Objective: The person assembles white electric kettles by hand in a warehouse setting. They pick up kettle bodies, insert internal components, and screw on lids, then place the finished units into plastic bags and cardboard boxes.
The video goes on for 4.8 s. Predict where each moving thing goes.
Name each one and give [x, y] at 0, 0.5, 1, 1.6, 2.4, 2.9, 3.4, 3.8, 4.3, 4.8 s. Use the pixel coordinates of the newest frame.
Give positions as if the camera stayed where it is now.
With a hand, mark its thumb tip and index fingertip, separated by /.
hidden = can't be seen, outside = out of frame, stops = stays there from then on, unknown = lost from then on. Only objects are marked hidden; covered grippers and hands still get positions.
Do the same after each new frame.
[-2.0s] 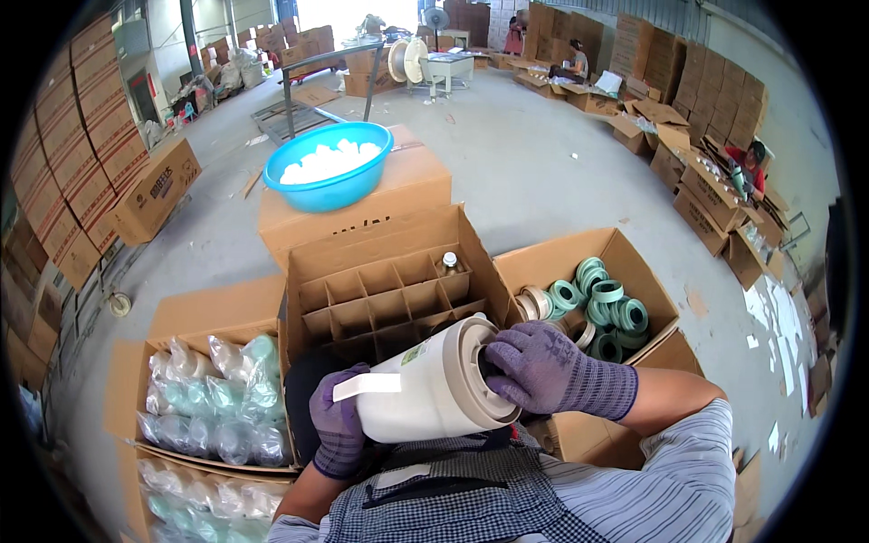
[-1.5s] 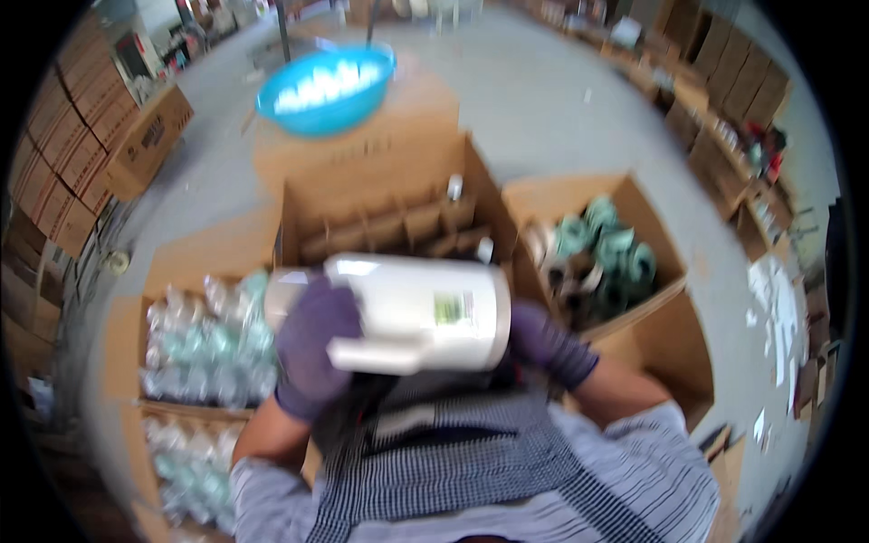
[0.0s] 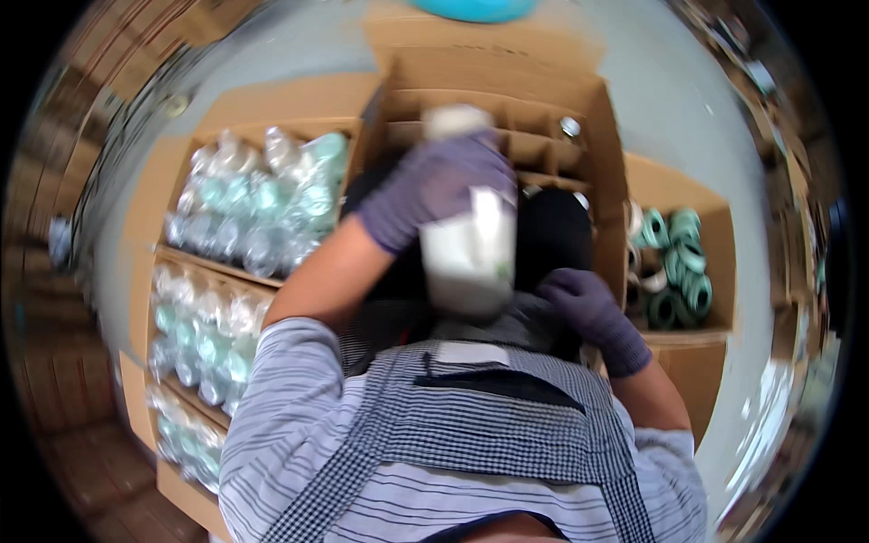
cream thermos jug with handle: [468, 228] [494, 223] [510, 211] [478, 200] [500, 198] stops
clear plastic bag: [234, 152] [234, 152] [241, 153] outside [438, 96] [448, 51] [465, 83] [463, 86] [511, 105] [471, 185]
left hand: [492, 200]/[500, 193] [386, 170]/[389, 150] [236, 151]/[235, 152] [309, 40]/[341, 19] [430, 12]/outside [466, 102]/[454, 69] [472, 79]/[479, 83] [485, 98]/[474, 96] [459, 153]/[472, 146] [406, 278]/[411, 268]
right hand: [547, 274]/[541, 269] [460, 131]/[456, 139] [462, 127]/[455, 130] [443, 127]/[421, 74] [443, 124]/[440, 117] [500, 30]/[476, 28] [499, 99]/[498, 86] [502, 115]/[500, 102] [565, 212]/[556, 197] [532, 341]/[522, 334]

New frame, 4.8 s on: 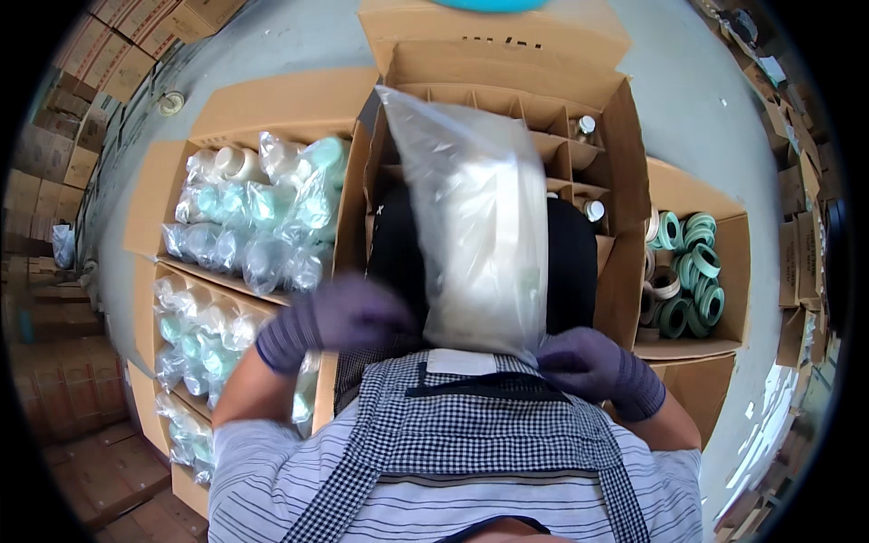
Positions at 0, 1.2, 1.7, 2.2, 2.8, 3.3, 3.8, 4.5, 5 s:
cream thermos jug with handle: [486, 251] [229, 177] [267, 154] [249, 162] stops
clear plastic bag: [475, 217] [222, 176] [263, 149] [248, 157] stops
cream thermos jug with handle: [242, 167] [242, 167] [242, 167] [242, 167] [206, 150] [332, 244] [366, 184] [292, 222] [307, 222]
silver glass vacuum liner: [584, 128] [584, 128] [584, 128] [584, 128] [584, 128] [584, 128] [584, 128] [581, 111] [497, 220]
beige thermos cup lid: [230, 160] [230, 160] [230, 160] [230, 160] [174, 158] [265, 258] hidden hidden hidden
left hand: [406, 315]/[411, 303] [233, 202]/[234, 208] [292, 177]/[290, 178] [254, 153]/[249, 167] [186, 160]/[156, 154] [294, 257]/[287, 235] [283, 202]/[296, 175] [357, 141]/[360, 129] [374, 124]/[378, 113]
right hand: [537, 379]/[528, 369] [279, 137]/[248, 116] [472, 191]/[460, 161] [475, 198]/[460, 176] [460, 175]/[445, 148] [387, 260]/[356, 247] [425, 249]/[417, 224] [588, 115]/[603, 104] [546, 317]/[543, 310]

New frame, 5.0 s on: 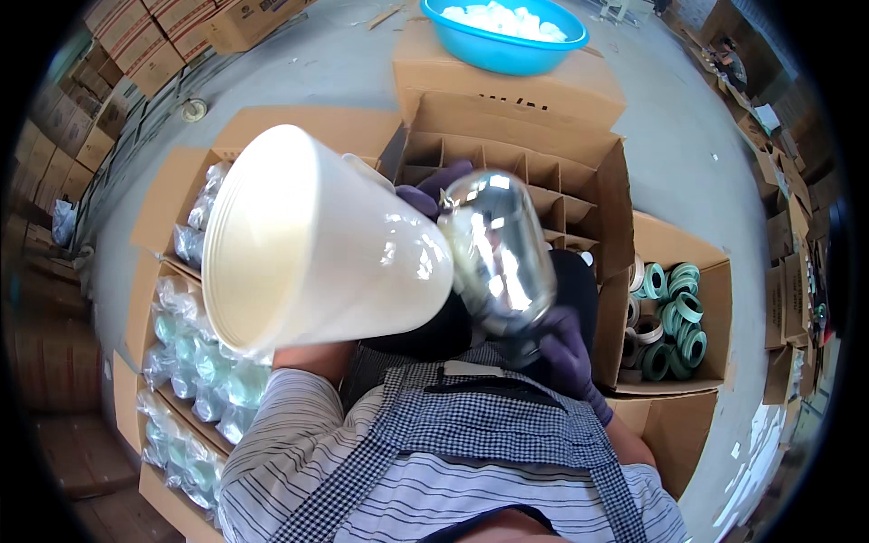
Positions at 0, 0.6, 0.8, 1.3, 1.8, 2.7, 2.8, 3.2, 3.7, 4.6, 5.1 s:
cream thermos jug with handle: [326, 244] [392, 268] [436, 325] [496, 350] [511, 396] hidden hidden hidden hidden [602, 343] [547, 303]
silver glass vacuum liner: [497, 258] [552, 356] [563, 363] hidden hidden hidden hidden hidden hidden hidden [526, 301]
beige thermos cup lid: hidden hidden hidden [305, 267] [305, 267] [309, 261] [308, 260] [424, 306] [459, 306] [515, 305] hidden
left hand: [399, 164]/[401, 154] [291, 238]/[304, 225] [366, 269]/[378, 247] [395, 332]/[392, 288] [550, 390]/[560, 260] [305, 253]/[292, 246] [311, 258]/[299, 256] [413, 317]/[407, 288] [471, 247]/[482, 236] [497, 346]/[530, 285] [477, 280]/[481, 256]
right hand: [538, 341]/[535, 337] [616, 385]/[615, 323] [615, 393]/[617, 340] [538, 392]/[556, 322] unknown

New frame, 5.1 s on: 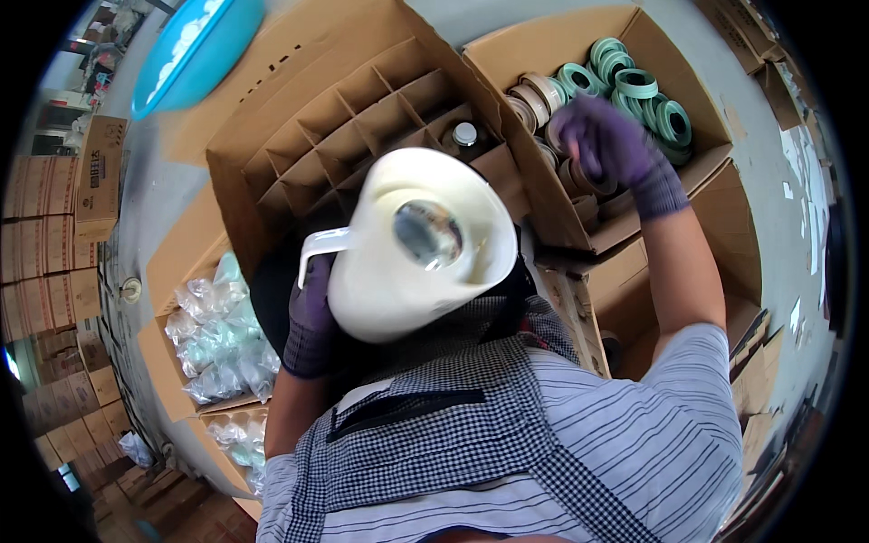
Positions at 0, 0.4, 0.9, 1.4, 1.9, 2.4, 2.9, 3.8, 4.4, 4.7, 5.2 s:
cream thermos jug with handle: [418, 247] [418, 269] [404, 249] [363, 256] [399, 314] [387, 382] [388, 327] [362, 320] [370, 318] [421, 317] [416, 370]
silver glass vacuum liner: [428, 235] [410, 274] [397, 248] [355, 238] hidden hidden hidden hidden hidden hidden hidden
round beige thermos base: hidden [587, 174] [600, 167] [502, 257] [484, 319] [443, 413] [490, 309] [454, 258] [479, 260] [530, 271] [457, 385]
left hand: [345, 274]/[338, 244] [339, 292]/[330, 265] [340, 292]/[325, 263] [343, 306]/[324, 277] [303, 326]/[300, 301] [366, 332]/[379, 303] [304, 314]/[308, 289] [307, 335]/[288, 304] [320, 324]/[305, 294] [336, 313]/[331, 289] [370, 319]/[373, 295]
right hand: [575, 118]/[562, 129] [575, 180]/[602, 162] [655, 170]/[617, 135] [501, 292]/[515, 187] [508, 411]/[475, 155] [501, 439]/[380, 397] [516, 369]/[460, 192] [433, 302]/[406, 206] [456, 278]/[435, 176] [467, 269]/[454, 135] [487, 421]/[403, 350]

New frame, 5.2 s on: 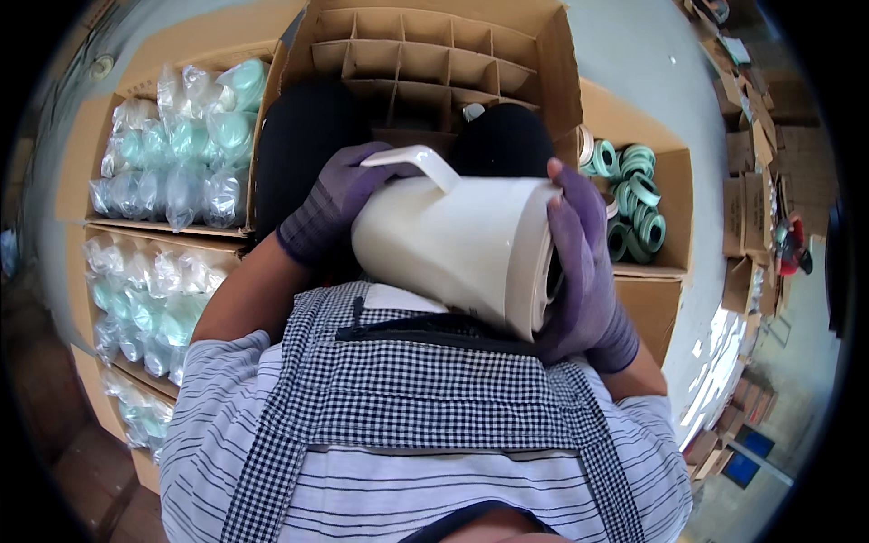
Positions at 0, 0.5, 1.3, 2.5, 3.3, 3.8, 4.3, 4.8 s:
cream thermos jug with handle: [451, 247] [453, 228] [447, 220] [455, 143] [476, 136] [429, 147] [409, 151] [409, 151]
beige thermos cup lid: hidden hidden hidden [417, 48] [437, 56] [403, 37] [430, 23] [430, 23]
clear plastic bag: [134, 114] [134, 114] [134, 114] [134, 114] [112, 106] outside outside outside
left hand: [404, 186]/[418, 168] [429, 170]/[443, 144] [410, 157]/[420, 144] [255, 64]/[252, 40] [102, 106]/[99, 98] unknown
right hand: [508, 323]/[542, 191] [559, 282]/[580, 237] [561, 283]/[573, 225] [377, 26]/[369, 40] [396, 39]/[385, 29] [365, 58]/outside outside [479, 16]/[472, 3]

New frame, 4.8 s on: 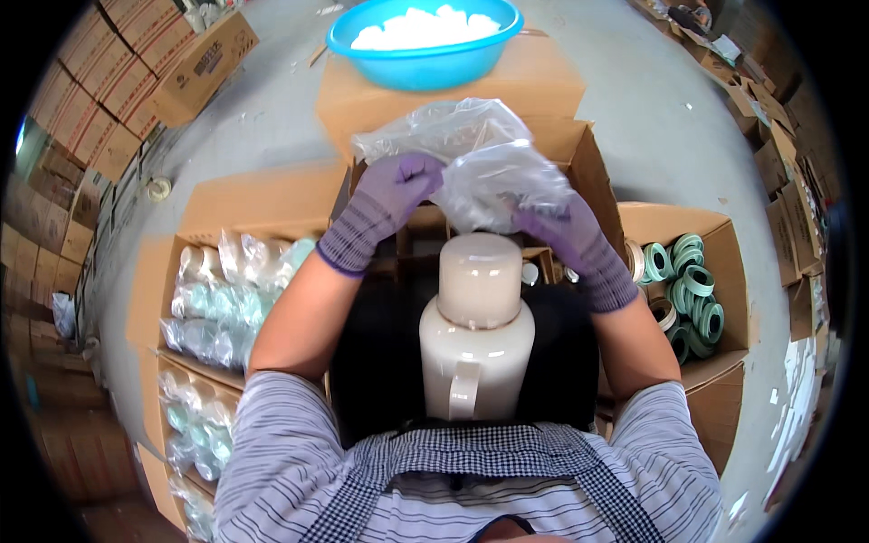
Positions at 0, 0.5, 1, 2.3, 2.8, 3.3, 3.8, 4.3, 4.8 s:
cream thermos jug with handle: [475, 346] [475, 346] [475, 346] [199, 257] [204, 251] [207, 259] stops
clear plastic bag: [475, 160] [475, 284] [448, 383] [194, 257] [199, 246] [205, 255] stops
cream thermos jug with handle: [201, 265] [201, 265] [201, 265] [201, 265] [201, 265] [201, 265] [196, 258] [169, 251] [285, 344]
left hand: [441, 191]/[443, 186] [430, 304]/[440, 281] [381, 419]/[386, 410] [212, 278]/[211, 279] [228, 243]/[222, 248] [239, 257]/[243, 269] [206, 248]/[190, 248] [154, 248]/[129, 258] [264, 352]/[266, 333]
right hand: [520, 217]/[511, 194] [491, 414]/[479, 403] [517, 471]/[508, 457] [283, 277]/[235, 261] [435, 295]/[429, 269] [424, 291]/[432, 273] [415, 285]/[429, 268] [403, 278]/[407, 250] [352, 353]/[333, 345]

